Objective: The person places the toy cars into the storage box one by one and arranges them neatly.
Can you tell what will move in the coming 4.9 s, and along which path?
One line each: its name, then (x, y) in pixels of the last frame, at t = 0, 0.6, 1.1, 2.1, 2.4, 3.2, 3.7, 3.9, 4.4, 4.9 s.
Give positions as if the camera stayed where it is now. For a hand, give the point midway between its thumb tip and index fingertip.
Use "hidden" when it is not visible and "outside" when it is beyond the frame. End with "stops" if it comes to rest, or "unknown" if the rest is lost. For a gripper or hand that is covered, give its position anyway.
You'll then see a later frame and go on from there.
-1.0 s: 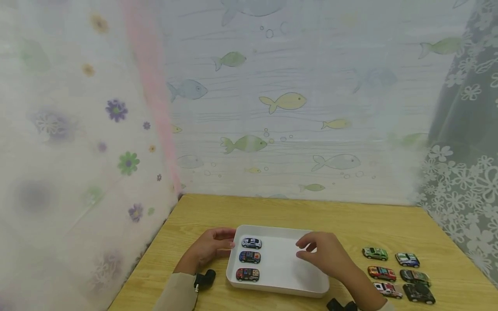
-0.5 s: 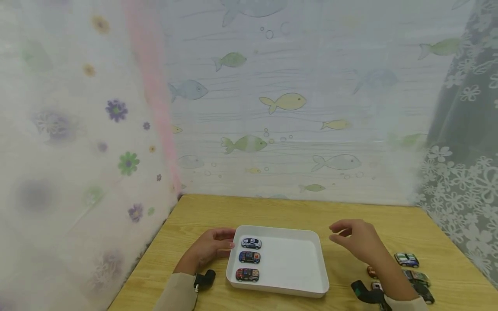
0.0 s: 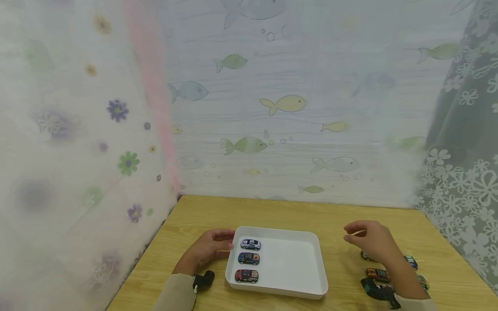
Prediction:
green toy car: (368, 256) (368, 256) (368, 256) (368, 256) (373, 254) (367, 254) (355, 252) (349, 251) (338, 249) (330, 235)
right hand: (341, 234) (356, 235) (367, 238) (371, 249) (370, 253) (365, 254) (352, 251) (346, 250) (336, 249) (328, 237)

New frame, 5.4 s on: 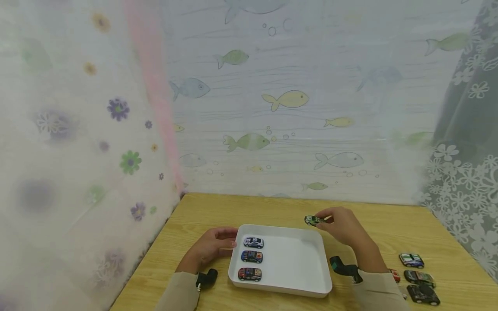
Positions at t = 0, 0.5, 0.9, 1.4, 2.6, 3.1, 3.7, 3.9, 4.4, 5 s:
green toy car: (315, 221) (299, 226) (292, 231) (286, 238) (282, 245) stops
right hand: (313, 222) (298, 226) (290, 232) (285, 238) (282, 243) (281, 245) (281, 245) (281, 245) (288, 235) (317, 231)

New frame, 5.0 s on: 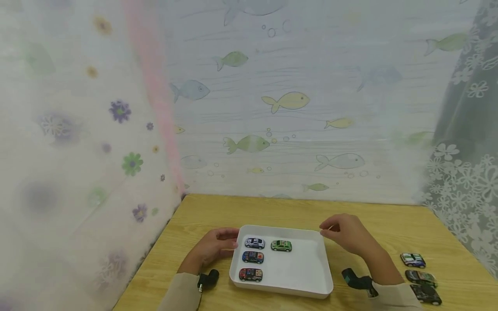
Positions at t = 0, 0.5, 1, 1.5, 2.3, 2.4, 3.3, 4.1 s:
red and orange toy car: (386, 273) (386, 273) (386, 273) (386, 273) (383, 273) (382, 272) (374, 268) (363, 263)
right hand: (318, 231) (341, 239) (368, 250) (381, 263) (381, 273) (379, 272) (373, 268) (362, 263)

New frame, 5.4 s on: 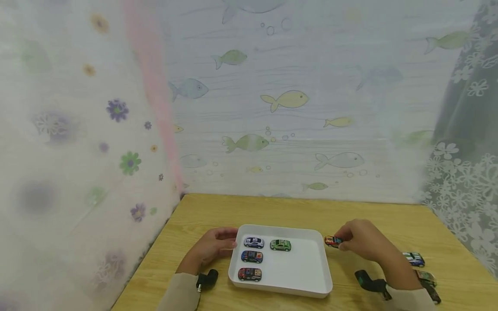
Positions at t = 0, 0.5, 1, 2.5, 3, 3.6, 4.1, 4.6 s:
red and orange toy car: (335, 242) (323, 230) (310, 233) (287, 250) (284, 255) (283, 257) stops
right hand: (334, 244) (323, 234) (310, 235) (286, 253) (284, 256) (281, 258) stops

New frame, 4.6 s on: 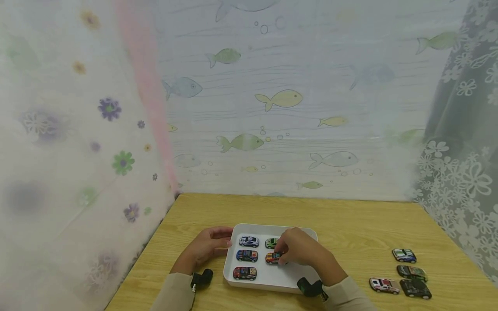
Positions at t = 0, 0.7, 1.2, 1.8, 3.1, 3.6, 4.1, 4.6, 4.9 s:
white and red toy car: (384, 285) (384, 285) (384, 285) (384, 285) (384, 285) (382, 285) (379, 284) (370, 283) (368, 283)
right hand: (274, 260) (275, 258) (284, 251) (316, 253) (374, 263) (381, 281) (377, 285) (368, 283) (365, 284)

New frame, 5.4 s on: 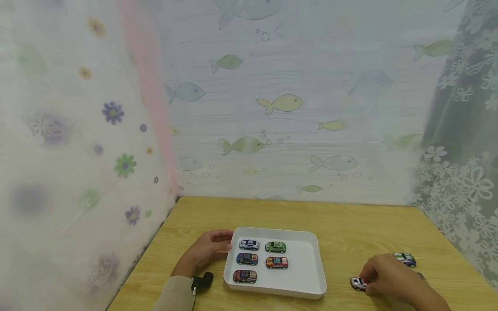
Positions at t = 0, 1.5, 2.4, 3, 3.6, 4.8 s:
white and red toy car: (362, 284) (314, 252) (296, 259) (283, 262) (278, 271) (277, 275)
right hand: (360, 285) (312, 254) (293, 261) (280, 263) (276, 271) (274, 274)

